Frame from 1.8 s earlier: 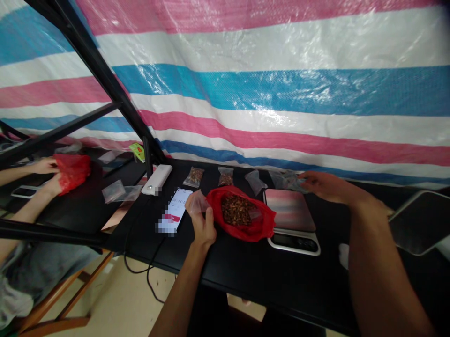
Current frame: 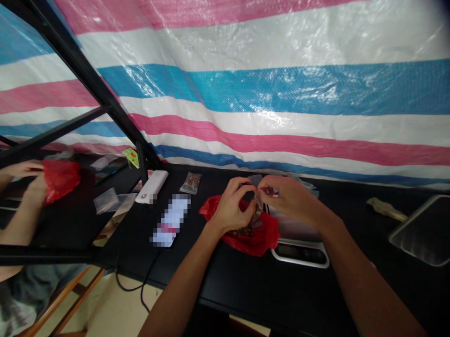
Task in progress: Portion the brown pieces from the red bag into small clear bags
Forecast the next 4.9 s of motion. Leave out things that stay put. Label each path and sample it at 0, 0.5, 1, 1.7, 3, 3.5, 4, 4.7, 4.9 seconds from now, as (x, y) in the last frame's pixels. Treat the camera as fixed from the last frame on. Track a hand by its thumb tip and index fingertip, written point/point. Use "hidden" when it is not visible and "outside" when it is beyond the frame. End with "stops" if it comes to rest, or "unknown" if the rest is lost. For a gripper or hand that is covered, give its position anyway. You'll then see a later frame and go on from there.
small clear zip bag: (255, 198) (251, 191) (249, 189) (243, 196) (245, 209) (244, 212) (245, 205) (259, 186) (260, 187)
left hand: (253, 200)/(257, 189) (246, 187)/(250, 189) (242, 189)/(247, 190) (246, 184)/(244, 193) (240, 207)/(240, 192) (248, 229)/(253, 211) (244, 205)/(246, 199) (210, 184)/(208, 176) (215, 179)/(212, 183)
right hand: (261, 192)/(261, 196) (257, 188)/(253, 190) (259, 188)/(255, 186) (250, 194)/(244, 198) (248, 202)/(248, 197) (249, 207)/(248, 203) (254, 195)/(256, 196) (266, 180)/(264, 172) (267, 181)/(263, 177)

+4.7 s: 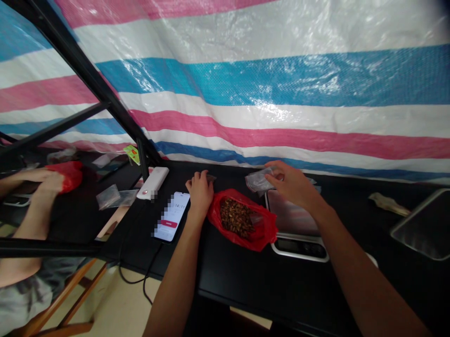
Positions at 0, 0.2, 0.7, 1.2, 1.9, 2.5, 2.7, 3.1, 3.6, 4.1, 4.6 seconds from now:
small clear zip bag: (258, 181) (260, 182) (260, 182) (265, 180) (270, 179) (266, 181) (257, 186) stops
small clear zip bag: (191, 179) (191, 179) (191, 179) (191, 179) (191, 179) (191, 179) (191, 179) (212, 186) (238, 166) (256, 180) (260, 177)
left hand: (210, 181)/(208, 173) (215, 175)/(212, 180) (210, 177)/(211, 177) (221, 172)/(221, 168) (221, 167)/(222, 167) (236, 207)/(239, 208) (235, 211)/(241, 211) (209, 187)/(210, 184) (229, 159)/(223, 162) (211, 169)/(210, 167) (212, 172)/(215, 168)
right hand: (266, 176)/(264, 168) (267, 177)/(263, 173) (266, 177)/(263, 175) (271, 175)/(267, 171) (273, 174)/(269, 171) (267, 178)/(262, 173) (268, 175)/(264, 166) (260, 183)/(252, 179) (258, 183)/(253, 174) (260, 181)/(264, 188) (265, 178)/(268, 184)

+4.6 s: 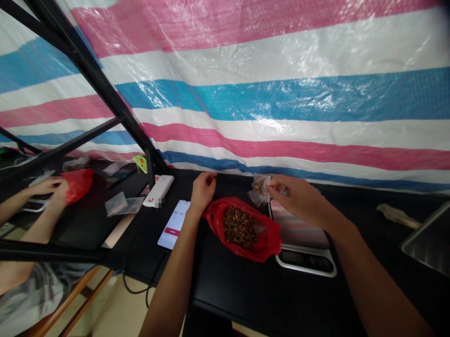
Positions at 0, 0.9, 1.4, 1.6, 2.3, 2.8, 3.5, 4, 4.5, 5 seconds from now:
small clear zip bag: (262, 186) (252, 195) (249, 195) (250, 198) (251, 201) (247, 193) (244, 209) (247, 209) (251, 191) (258, 194)
left hand: (215, 180)/(218, 177) (252, 196)/(243, 199) (254, 197)/(251, 198) (253, 197)/(250, 201) (253, 197)/(249, 202) (242, 198)/(238, 203) (242, 223)/(241, 203) (248, 223)/(249, 211) (241, 193)/(238, 188) (222, 183)/(216, 193)
right hand: (267, 188)/(270, 193) (255, 197)/(256, 203) (254, 197)/(253, 200) (253, 198)/(251, 203) (254, 199)/(253, 204) (256, 192)/(258, 194) (249, 208)/(244, 199) (250, 207)/(247, 201) (266, 185)/(264, 185) (283, 179)/(285, 175)

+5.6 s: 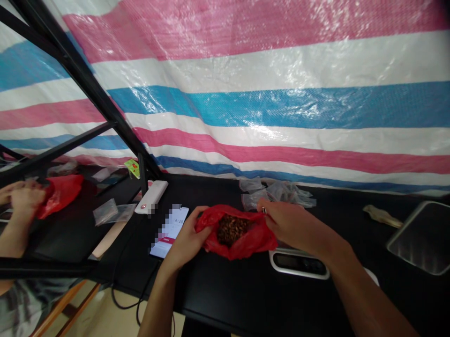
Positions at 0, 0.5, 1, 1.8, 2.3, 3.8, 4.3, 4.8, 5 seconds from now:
small clear portion bag: hidden hidden hidden hidden hidden (209, 192) (217, 200) (222, 192) (228, 197)
small clear plastic scoop: hidden hidden hidden hidden hidden hidden (237, 216) (245, 203) (246, 194)
left hand: (216, 223)/(213, 210) (211, 236)/(192, 217) (234, 260)/(244, 246) (214, 186)/(215, 183) (235, 194)/(236, 195) (221, 189)/(216, 191) (227, 194)/(226, 195) (232, 201)/(230, 187) (241, 208)/(239, 193)
right hand: (267, 214)/(264, 217) (258, 225)/(245, 226) (263, 227)/(246, 224) (257, 201)/(251, 194) (256, 203)/(252, 198) (250, 226)/(246, 225) (237, 222)/(236, 217) (246, 209)/(242, 203) (247, 200)/(241, 191)

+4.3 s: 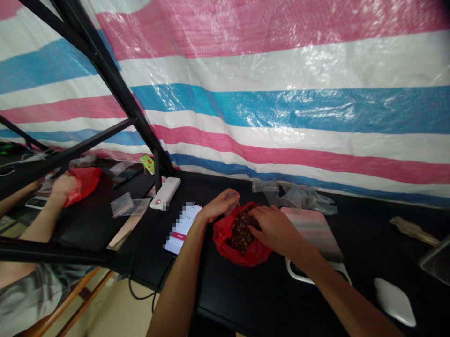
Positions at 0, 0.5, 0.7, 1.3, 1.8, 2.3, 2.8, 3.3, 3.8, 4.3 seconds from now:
small clear portion bag: (231, 201) (238, 193) (244, 199) (245, 198) (227, 193) (236, 201) (233, 197) (234, 198) (232, 190) (249, 201)
small clear plastic scoop: (252, 219) (262, 206) (265, 197) (266, 191) (251, 224) (258, 214) (255, 219) (255, 217) (259, 216) (265, 201)
left hand: (243, 196)/(241, 196) (249, 203)/(246, 189) (258, 211)/(256, 196) (258, 206)/(257, 191) (238, 194)/(234, 197) (248, 215)/(243, 205) (240, 208)/(242, 199) (242, 208)/(244, 202) (244, 195)/(241, 189) (261, 210)/(258, 196)
right hand: (252, 225)/(250, 220) (263, 213)/(259, 206) (266, 204)/(259, 194) (270, 196)/(264, 183) (253, 231)/(249, 223) (263, 221)/(256, 214) (259, 222)/(255, 215) (258, 223)/(257, 217) (257, 221)/(256, 214) (265, 206)/(258, 196)

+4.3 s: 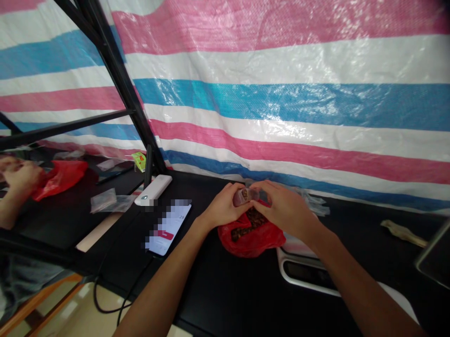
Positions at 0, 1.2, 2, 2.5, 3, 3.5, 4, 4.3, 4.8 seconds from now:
small clear portion bag: (240, 197) (227, 192) (233, 191) (236, 195) (233, 197) (225, 192) (222, 185) (235, 194) (238, 197)
small clear plastic scoop: (256, 195) (252, 210) (259, 197) (246, 190) (254, 212) (248, 212) (255, 211) (259, 196) (253, 194)
left hand: (253, 205)/(249, 192) (235, 202)/(233, 196) (246, 195)/(239, 193) (252, 199)/(245, 194) (237, 208)/(235, 201) (234, 201)/(232, 197) (235, 188)/(228, 187) (244, 198)/(244, 194) (253, 201)/(249, 196)
right hand: (256, 199)/(250, 190) (258, 216)/(252, 208) (261, 201)/(257, 195) (253, 194)/(244, 184) (259, 215)/(256, 212) (254, 217)/(246, 210) (256, 217)/(247, 213) (260, 202)/(254, 195) (258, 197)/(247, 189)

